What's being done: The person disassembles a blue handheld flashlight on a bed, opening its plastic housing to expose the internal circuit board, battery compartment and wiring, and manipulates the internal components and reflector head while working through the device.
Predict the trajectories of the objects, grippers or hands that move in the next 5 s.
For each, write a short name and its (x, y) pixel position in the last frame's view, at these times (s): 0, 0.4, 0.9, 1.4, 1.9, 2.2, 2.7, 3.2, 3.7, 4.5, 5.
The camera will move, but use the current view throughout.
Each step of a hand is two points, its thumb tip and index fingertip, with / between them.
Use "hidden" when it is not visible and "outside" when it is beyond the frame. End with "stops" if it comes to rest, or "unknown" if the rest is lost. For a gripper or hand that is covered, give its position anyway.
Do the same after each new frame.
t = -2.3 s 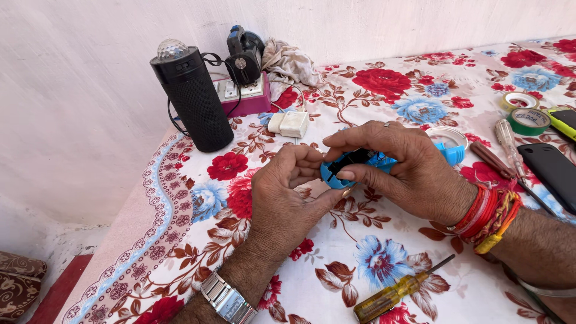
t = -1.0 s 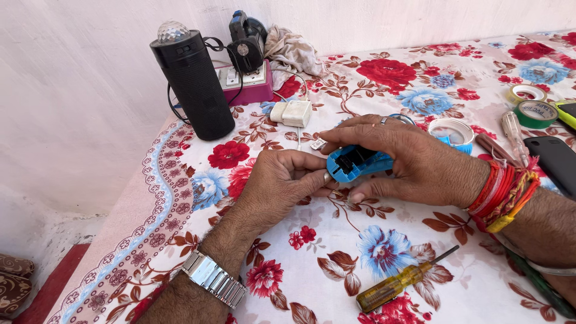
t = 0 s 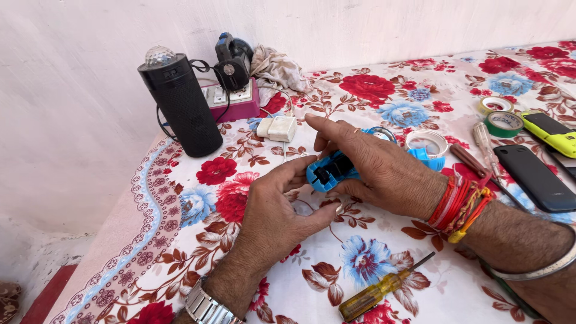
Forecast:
blue flashlight half with battery and circuit board: (349, 160) (345, 162) (337, 159) (329, 155) (333, 156) (335, 156) (333, 154) (332, 152) (331, 159) (332, 168) (332, 167)
blue flashlight cover half with LED panel: (423, 160) (423, 160) (423, 160) (355, 171) (370, 171) (364, 171) (358, 166) (358, 163) (337, 167) (337, 156) (334, 156)
silver flashlight reflector: (382, 135) (378, 138) (374, 142) (367, 135) hidden hidden hidden hidden hidden hidden hidden
left hand: (336, 211)/(320, 162) (325, 195)/(313, 162) (309, 193)/(298, 156) (306, 186)/(297, 154) (303, 191)/(300, 152) (305, 186)/(301, 151) (310, 176)/(299, 153) (307, 178)/(300, 152) (310, 188)/(303, 152) stops
right hand: (337, 193)/(311, 117) (336, 204)/(315, 114) (367, 187)/(338, 129) (368, 181)/(355, 162) (375, 176)/(353, 163) (372, 184)/(359, 155) (358, 186)/(351, 148) (366, 173)/(351, 146) (351, 177)/(323, 149) (348, 169)/(321, 140) (345, 171)/(319, 141)

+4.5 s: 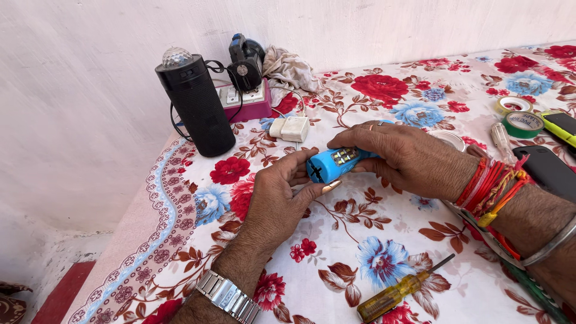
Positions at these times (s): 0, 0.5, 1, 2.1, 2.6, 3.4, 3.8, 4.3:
blue flashlight half with battery and circuit board: (344, 168) (344, 167) (339, 159) (329, 157) (327, 158) (328, 162) stops
blue flashlight cover half with LED panel: (351, 157) (349, 156) (340, 149) (327, 144) (324, 147) (325, 151) stops
left hand: (326, 188)/(315, 151) (323, 186)/(314, 153) (320, 172)/(317, 153) (295, 159)/(288, 142) (293, 164)/(286, 152) (305, 175)/(294, 145) (305, 179)/(295, 147) (308, 177)/(289, 141)
right hand: (361, 169)/(333, 140) (357, 172)/(331, 141) (343, 168)/(318, 140) (343, 165)/(316, 130) (341, 170)/(312, 129) (341, 172)/(324, 133) (346, 175)/(339, 139) (331, 158)/(316, 141)

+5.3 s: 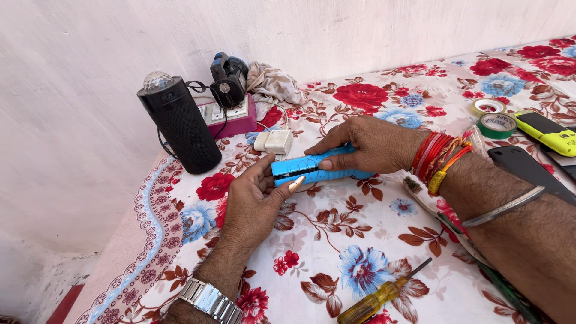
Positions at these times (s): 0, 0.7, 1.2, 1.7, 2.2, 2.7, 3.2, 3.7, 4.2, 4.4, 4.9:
blue flashlight half with battery and circuit board: (322, 176) (317, 175) (330, 181) (331, 182) (329, 181) (327, 179) (314, 176) (309, 181) (321, 173) (316, 179) (314, 181)
blue flashlight cover half with LED panel: (318, 163) (313, 164) (327, 170) (327, 171) (326, 171) (322, 169) (308, 164) (306, 170) (315, 161) (311, 166) (309, 164)
left hand: (294, 185)/(271, 155) (306, 192)/(292, 156) (334, 192)/(319, 170) (329, 192)/(316, 160) (326, 189)/(320, 160) (318, 194)/(313, 164) (306, 192)/(304, 187) (330, 195)/(307, 161) (344, 182)/(330, 138) (338, 187)/(321, 136) (341, 187)/(335, 144)
right hand: (322, 169)/(310, 155) (336, 184)/(297, 151) (346, 186)/(327, 148) (346, 185)/(335, 147) (345, 185)/(335, 154) (345, 190)/(327, 149) (342, 179)/(318, 129) (339, 193)/(325, 124) (351, 182)/(329, 122) (349, 183)/(328, 131) (350, 191)/(324, 128)

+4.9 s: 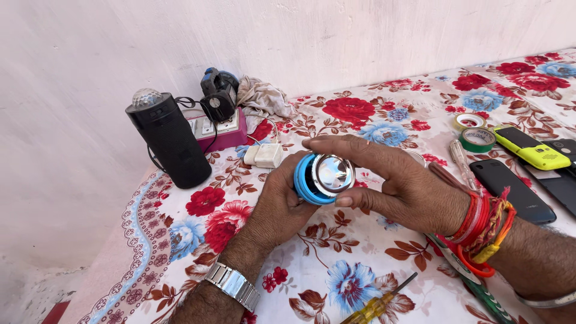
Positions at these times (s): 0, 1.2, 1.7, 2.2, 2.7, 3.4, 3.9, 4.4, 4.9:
blue flashlight half with battery and circuit board: (304, 193) (309, 191) (307, 200) (311, 200) (313, 188) (302, 192) (311, 197) (315, 204) (322, 173)
blue flashlight cover half with LED panel: (299, 176) (304, 171) (300, 182) (308, 179) (313, 165) (301, 176) (311, 179) (311, 193) (319, 161)
silver flashlight reflector: (333, 174) (323, 169) (315, 180) (329, 188) hidden hidden hidden hidden hidden
left hand: (330, 199)/(324, 156) (328, 187)/(320, 154) (331, 189)/(321, 166) (336, 189)/(318, 166) (304, 179)/(300, 173) (296, 196)/(288, 175) (296, 186)/(292, 186) (308, 214)/(301, 189) (287, 187)/(281, 149)
right hand: (338, 205)/(312, 143) (349, 197)/(320, 183) (329, 219)/(314, 199) (331, 224)/(353, 144) (320, 212)/(321, 152) (342, 208)/(334, 157) (349, 208)/(334, 163) (343, 183)/(332, 169) (356, 141)/(345, 144)

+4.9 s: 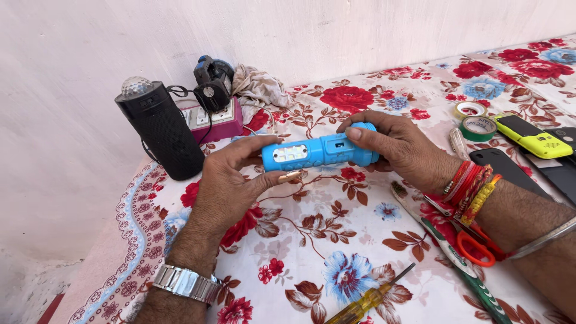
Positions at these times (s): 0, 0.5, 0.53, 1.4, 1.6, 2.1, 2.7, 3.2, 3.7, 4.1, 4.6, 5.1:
blue flashlight half with battery and circuit board: (320, 164) (316, 185) (314, 186) (301, 210) (294, 213) (288, 233) (285, 229) (284, 221) (295, 199) (302, 202) (306, 200) (298, 202)
blue flashlight cover half with LED panel: (317, 151) (310, 173) (309, 173) (308, 191) (303, 194) (295, 216) (297, 206) (291, 200) (303, 179) (307, 185) (303, 181) (301, 180)
small white switch slider: hidden hidden hidden hidden hidden (289, 173) (306, 167) (321, 161) (326, 153) (325, 150) (323, 147) (316, 157)
left hand: (284, 178)/(278, 139) (275, 206)/(272, 176) (275, 209)/(272, 176) (294, 198)/(288, 194) (288, 197)/(283, 195) (279, 224)/(279, 215) (289, 236)/(283, 201) (280, 233)/(284, 204) (303, 199)/(290, 168) (313, 207)/(301, 171) (310, 205)/(303, 165) (315, 202)/(301, 163)
right hand: (355, 130)/(343, 135) (341, 148)/(331, 153) (340, 151)/(330, 155) (323, 172)/(316, 179) (325, 175)/(319, 182) (322, 162)/(316, 147) (310, 156)/(307, 150) (323, 166)/(314, 157) (330, 158)/(322, 151) (325, 169)/(316, 158) (331, 152)/(324, 138) (319, 179)/(315, 163)

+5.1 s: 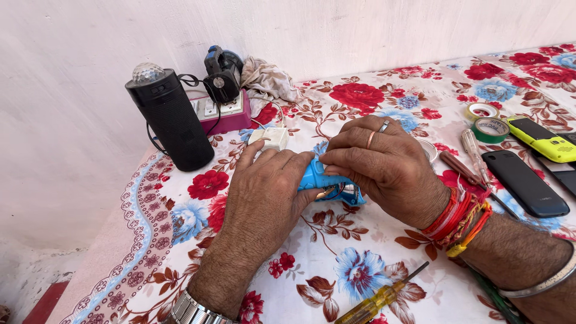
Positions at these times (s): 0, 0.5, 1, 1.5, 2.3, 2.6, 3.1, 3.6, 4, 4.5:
blue flashlight cover half with LED panel: (309, 176) (305, 170) (306, 173) (306, 176) (304, 172) (307, 173) (307, 170) (301, 155) (297, 153) (297, 164)
small white switch slider: (326, 152) (319, 163) (319, 165) (319, 166) (322, 163) (326, 165) (318, 154) hidden hidden hidden
left hand: (322, 198)/(309, 158) (316, 195)/(304, 154) (316, 196)/(305, 157) (319, 197)/(308, 158) (315, 195)/(305, 151) (319, 195)/(311, 153) (318, 190)/(316, 149) (312, 168)/(307, 145) (305, 156)/(307, 144) (309, 180)/(311, 152)
right hand: (328, 174)/(326, 158) (334, 174)/(324, 159) (333, 175)/(326, 165) (335, 176)/(327, 163) (335, 184)/(325, 154) (339, 191)/(332, 158) (335, 184)/(326, 151) (346, 149)/(349, 102) (331, 201)/(347, 124) (328, 190)/(316, 160)

